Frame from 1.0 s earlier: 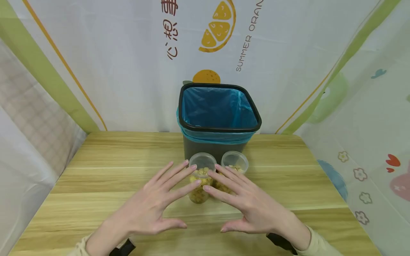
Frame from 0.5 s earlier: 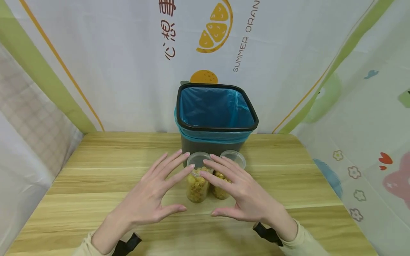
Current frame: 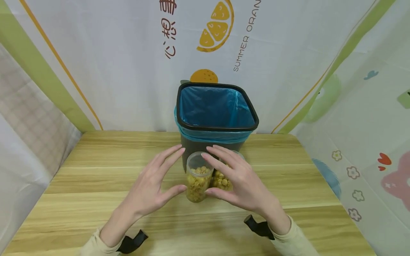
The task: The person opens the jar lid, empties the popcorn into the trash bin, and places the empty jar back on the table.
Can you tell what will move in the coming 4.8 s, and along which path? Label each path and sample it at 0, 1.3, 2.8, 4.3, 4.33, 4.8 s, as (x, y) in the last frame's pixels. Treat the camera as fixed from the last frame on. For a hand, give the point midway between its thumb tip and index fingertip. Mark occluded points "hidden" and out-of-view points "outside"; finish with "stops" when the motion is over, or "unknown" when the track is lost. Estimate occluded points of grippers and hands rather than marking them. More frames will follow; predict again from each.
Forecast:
clear plastic jar: (198, 178) (198, 179) (193, 174) (187, 172) stops
clear round jar lid: (200, 164) (200, 164) (203, 162) (212, 166) stops
portion of yellow popcorn: (197, 185) (198, 183) (191, 177) stops
left hand: (183, 168) (192, 175) (192, 175) (189, 174) stops
right hand: (201, 175) (207, 163) (205, 165) stops

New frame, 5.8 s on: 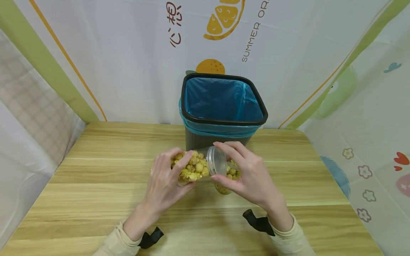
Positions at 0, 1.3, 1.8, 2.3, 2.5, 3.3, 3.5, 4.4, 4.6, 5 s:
clear round jar lid: (217, 162) (216, 162) (219, 163) (218, 164) (218, 163) (218, 163) (218, 164) (220, 167) (228, 167) (236, 164)
right hand: (208, 162) (210, 168) (213, 160) (211, 167) (212, 166) (210, 166) (211, 168) (217, 176) (223, 175) (232, 165)

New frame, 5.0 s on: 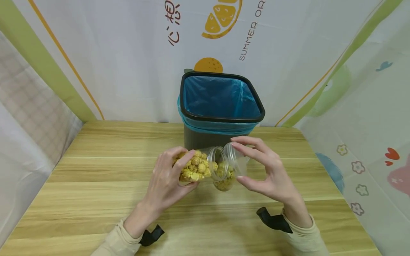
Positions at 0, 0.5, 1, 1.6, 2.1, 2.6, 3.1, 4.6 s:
clear round jar lid: (234, 160) (248, 155) (260, 150) (263, 152) (262, 156) (260, 158) (258, 163) (252, 173)
right hand: (231, 161) (244, 152) (257, 149) (260, 150) (257, 153) (254, 156) (251, 161) (244, 173)

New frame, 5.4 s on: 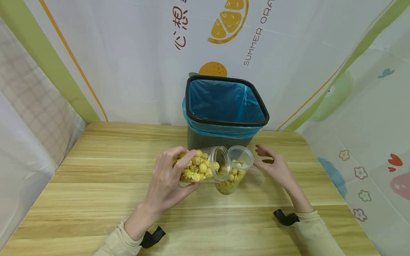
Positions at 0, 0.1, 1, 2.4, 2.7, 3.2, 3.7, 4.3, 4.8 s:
clear plastic jar: (195, 166) (195, 166) (193, 161) (183, 153) (183, 153) (182, 153) (175, 147) (168, 126) (174, 99)
portion of yellow popcorn: (196, 167) (196, 167) (192, 164) (180, 156) (179, 156) (179, 155) (171, 150) (163, 129) (170, 103)
left hand: (194, 169) (194, 169) (189, 164) (176, 155) (176, 155) (175, 154) (169, 147) (162, 126) (168, 100)
right hand: (252, 153) (253, 150) (264, 130) (261, 114) (258, 115) (258, 118) (258, 118) (258, 115) (258, 114)

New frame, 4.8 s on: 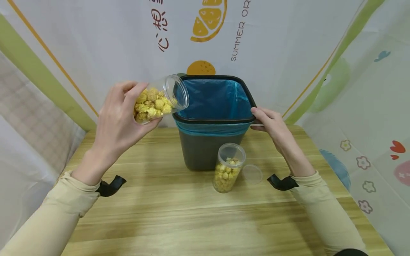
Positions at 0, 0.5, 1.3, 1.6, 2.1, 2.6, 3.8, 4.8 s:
clear plastic jar: (156, 101) (168, 86) (168, 83) (169, 82) (171, 80) (174, 77) (179, 73) (178, 69)
portion of yellow popcorn: (152, 105) (166, 91) (176, 88) (180, 87) (185, 87) (188, 89) (191, 87) (198, 99)
left hand: (150, 102) (164, 87) (177, 84) (179, 84) (179, 79) (184, 74) stops

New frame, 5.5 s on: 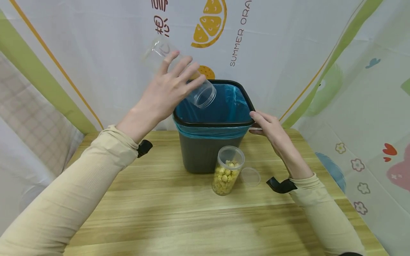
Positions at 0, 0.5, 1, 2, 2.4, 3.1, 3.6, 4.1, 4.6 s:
clear plastic jar: (179, 73) (166, 80) (165, 81) (147, 98) (146, 118) (150, 135) (152, 139) (151, 141) (151, 143)
left hand: (186, 77) (171, 75) (163, 81) (144, 101) (142, 119) (147, 134) (148, 138) (148, 141) (148, 143)
right hand: (248, 111) (247, 112) (247, 112) (249, 114) (253, 117) (248, 135) (240, 144) (231, 154) (227, 158)

